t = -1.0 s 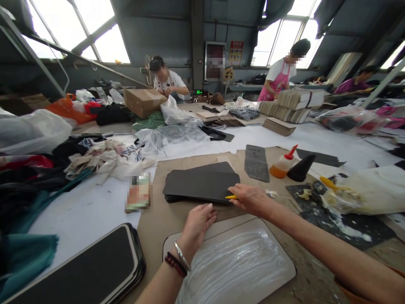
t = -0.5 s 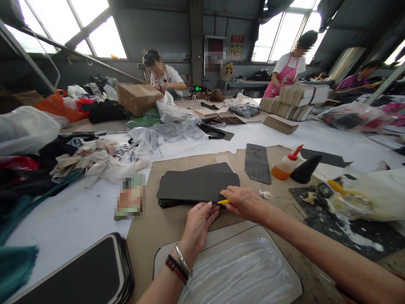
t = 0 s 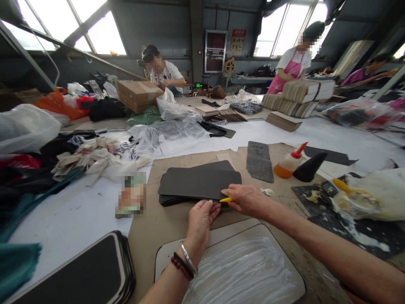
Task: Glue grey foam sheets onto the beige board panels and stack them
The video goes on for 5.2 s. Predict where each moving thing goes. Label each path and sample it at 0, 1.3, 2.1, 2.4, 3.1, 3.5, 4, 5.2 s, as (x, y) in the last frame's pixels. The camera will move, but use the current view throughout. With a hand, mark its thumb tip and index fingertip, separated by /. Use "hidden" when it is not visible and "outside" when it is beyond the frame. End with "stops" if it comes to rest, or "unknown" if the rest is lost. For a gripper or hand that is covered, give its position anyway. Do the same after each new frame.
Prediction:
yellow-handled glue brush: (243, 197) (243, 196) (242, 194) (240, 193) (286, 153) (276, 265) outside (287, 245)
grey foam sheet: (200, 183) (200, 182) (201, 182) (201, 183) (235, 122) (207, 203) (205, 292) (233, 283)
left hand: (212, 201)/(214, 201) (216, 196)/(216, 199) (219, 197)/(218, 200) (220, 198)/(218, 201) (214, 197)/(215, 199) (236, 216)/(243, 212) outside/(207, 271) outside
right hand: (230, 201)/(224, 197) (229, 199)/(224, 197) (227, 199)/(225, 197) (224, 198)/(227, 197) (263, 149)/(265, 149) (257, 252)/(255, 252) (312, 302)/outside (279, 249)/(280, 250)

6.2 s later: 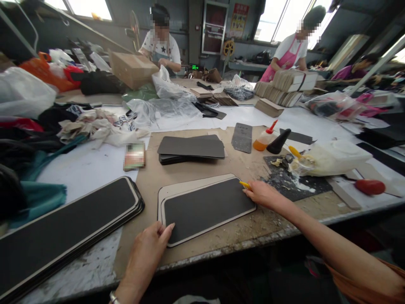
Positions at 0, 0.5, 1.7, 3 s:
yellow-handled glue brush: (249, 187) (255, 187) (242, 198) (218, 185)
grey foam sheet: (209, 209) (210, 207) (191, 220) (148, 218)
beige board panel: (209, 210) (210, 209) (190, 222) (145, 221)
left hand: (170, 225)/(163, 240) (162, 222)/(160, 229) (140, 236)/(133, 253) (53, 259)/(61, 271)
right hand: (245, 190)/(248, 190) (242, 190)/(250, 196) (227, 205)/(237, 205) (194, 191)/(209, 188)

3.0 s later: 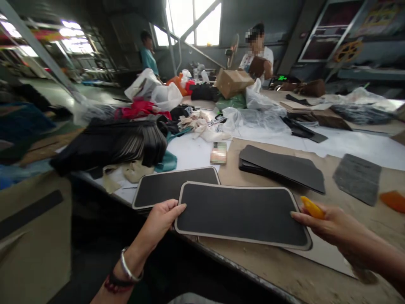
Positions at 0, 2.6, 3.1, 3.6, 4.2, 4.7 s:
yellow-handled glue brush: (328, 226) outside outside outside (274, 217) (392, 254)
grey foam sheet: (239, 214) hidden (188, 188) stops
beige board panel: (239, 215) hidden (188, 189) stops
right hand: (288, 214)/(306, 222) outside outside unknown

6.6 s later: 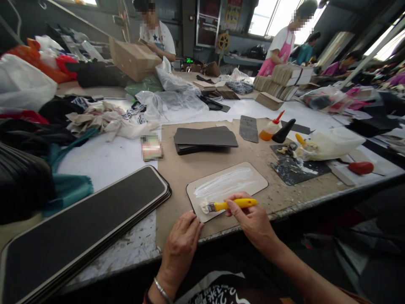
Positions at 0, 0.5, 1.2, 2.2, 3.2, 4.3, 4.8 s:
yellow-handled glue brush: (229, 204) (213, 185) (276, 167) (239, 203) (252, 195) (295, 162) (247, 145)
left hand: (199, 226)/(202, 220) (199, 226)/(202, 219) (198, 227)/(202, 219) (200, 226)/(203, 220) (200, 227)/(203, 220) (192, 225)/(194, 215) unknown
right hand: (233, 200)/(232, 202) (215, 180)/(215, 183) (275, 162)/(274, 166) (242, 198)/(241, 202) (252, 191)/(248, 195) (294, 150)/(288, 158) (237, 146)/(235, 145)

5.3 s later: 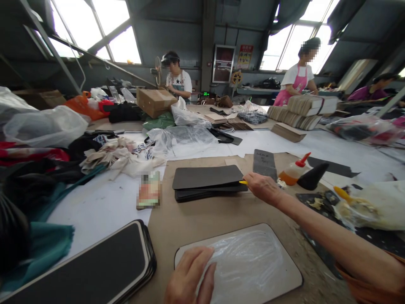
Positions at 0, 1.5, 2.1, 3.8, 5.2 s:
yellow-handled glue brush: (259, 183) (268, 222) (288, 270) (387, 217) outside
grey foam sheet: (209, 177) (237, 184) (230, 233) (339, 227) outside
grey foam sheet: (209, 179) (228, 183) (217, 207) hidden (190, 183)
left hand: (215, 258)/(219, 245) (227, 211)/(234, 204) (236, 244)/(245, 235) unknown
right hand: (249, 182)/(247, 183) (234, 204)/(234, 205) (239, 236)/(248, 249) (347, 198)/(373, 218) outside

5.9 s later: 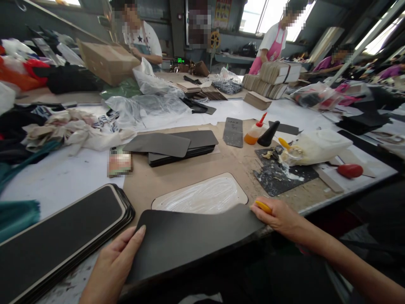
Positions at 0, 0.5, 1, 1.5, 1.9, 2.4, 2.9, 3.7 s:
yellow-handled glue brush: (267, 209) (245, 189) (244, 189) (243, 189) (242, 188) (242, 188) (255, 189) (247, 192)
beige board panel: (200, 198) (200, 198) (200, 198) (200, 198) (200, 198) (200, 198) (201, 206) (193, 218)
grey foam sheet: (196, 239) (199, 206) (201, 204) (198, 207) (199, 207) (198, 207) (204, 204) (194, 219)
left hand: (148, 228)/(146, 225) (160, 213)/(156, 226) (158, 212)/(154, 224) (159, 213)/(154, 224) (159, 213)/(155, 224) (159, 213)/(153, 224) (152, 216)/(153, 219) unknown
right hand: (251, 207)/(261, 216) (241, 189)/(242, 190) (240, 191)/(243, 193) (240, 190)/(240, 191) (240, 190)/(240, 190) (240, 191)/(240, 190) (240, 185)/(245, 191) (234, 196)/(241, 198)

